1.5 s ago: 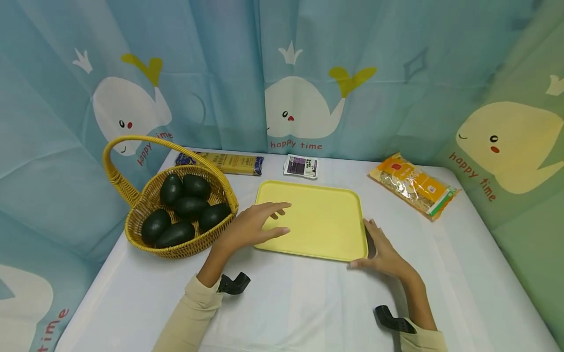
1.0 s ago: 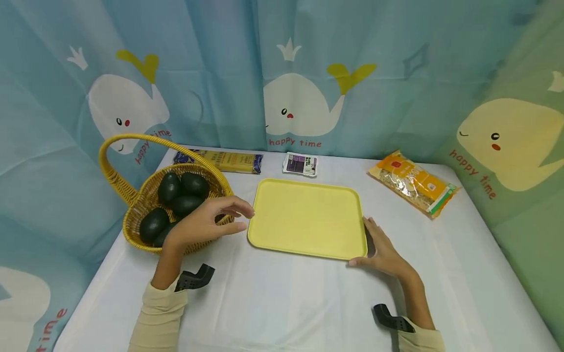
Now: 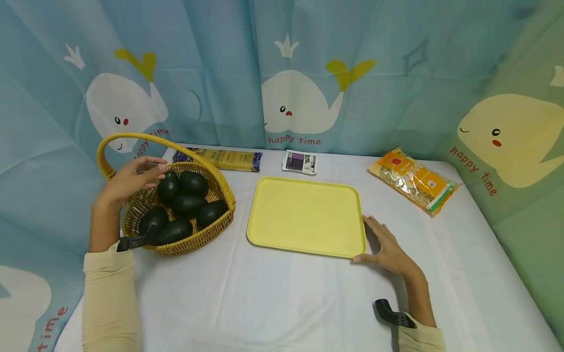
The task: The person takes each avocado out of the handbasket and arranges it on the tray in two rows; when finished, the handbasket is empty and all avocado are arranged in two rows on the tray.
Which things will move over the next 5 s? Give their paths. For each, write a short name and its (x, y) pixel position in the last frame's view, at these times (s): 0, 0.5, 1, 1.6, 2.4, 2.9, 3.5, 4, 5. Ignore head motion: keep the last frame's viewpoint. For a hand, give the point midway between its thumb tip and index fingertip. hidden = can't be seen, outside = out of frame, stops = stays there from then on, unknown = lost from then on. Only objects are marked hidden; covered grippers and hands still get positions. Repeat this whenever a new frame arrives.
dark green avocado: (168, 187) (168, 187) (168, 187) (168, 191) (169, 190) (169, 184) (175, 176) (181, 195) (254, 235)
left hand: (176, 165) (179, 167) (179, 172) (185, 180) (186, 183) (185, 177) (187, 164) (193, 181) (274, 227)

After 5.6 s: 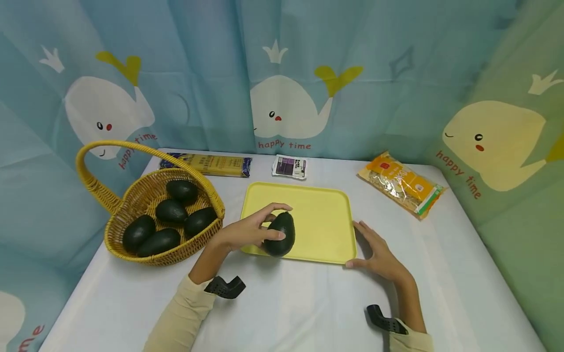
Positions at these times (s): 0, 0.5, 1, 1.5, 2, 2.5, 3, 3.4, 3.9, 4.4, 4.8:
dark green avocado: (279, 235) (290, 226) (306, 219) (320, 209) (329, 203) (335, 202) (340, 201) stops
left hand: (299, 223) (310, 223) (325, 217) (337, 206) (347, 201) (352, 199) stops

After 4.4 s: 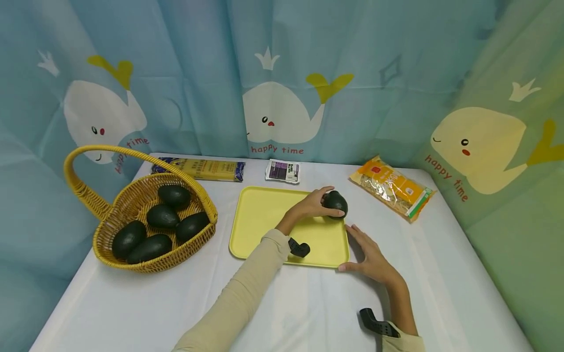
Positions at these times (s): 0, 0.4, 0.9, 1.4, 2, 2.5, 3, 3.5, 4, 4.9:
left hand: (348, 199) (347, 200) (341, 201) (336, 207) (321, 218) (299, 224) (256, 233) (190, 203) (179, 184) (187, 193)

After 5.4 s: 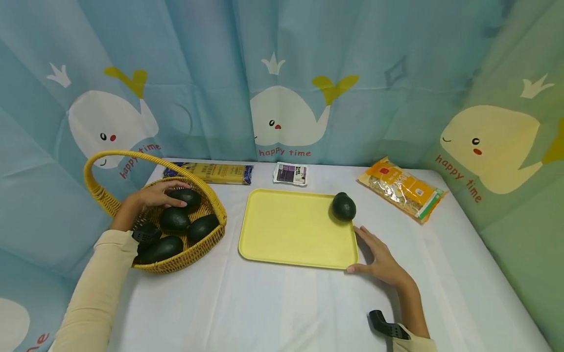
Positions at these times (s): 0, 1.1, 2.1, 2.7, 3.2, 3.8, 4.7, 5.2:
dark green avocado: (184, 199) (183, 200) (171, 190) (170, 188) (170, 194) (169, 207) (190, 231) (224, 248)
left hand: (199, 196) (201, 196) (184, 182) (182, 178) (179, 184) (178, 192) (202, 216) (238, 232)

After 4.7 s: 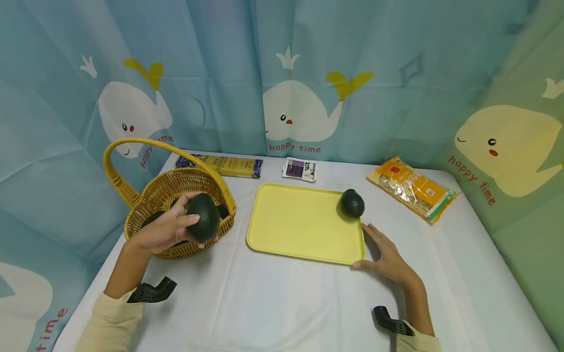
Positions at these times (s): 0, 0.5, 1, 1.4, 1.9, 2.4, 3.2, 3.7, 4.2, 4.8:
dark green avocado: (202, 218) (234, 236) (261, 234) (287, 224) (295, 212) (303, 205) (305, 194) stops
left hand: (213, 206) (247, 223) (276, 230) (302, 218) (310, 206) (318, 198) (321, 188) stops

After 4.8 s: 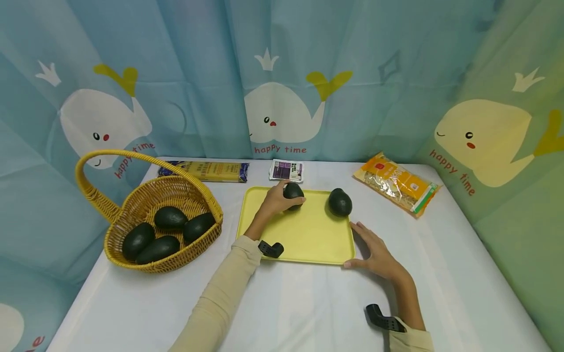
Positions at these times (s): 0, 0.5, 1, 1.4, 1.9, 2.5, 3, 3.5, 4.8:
left hand: (308, 189) (308, 190) (305, 190) (310, 189) (308, 190) (307, 191) (307, 193) (304, 193) (291, 211)

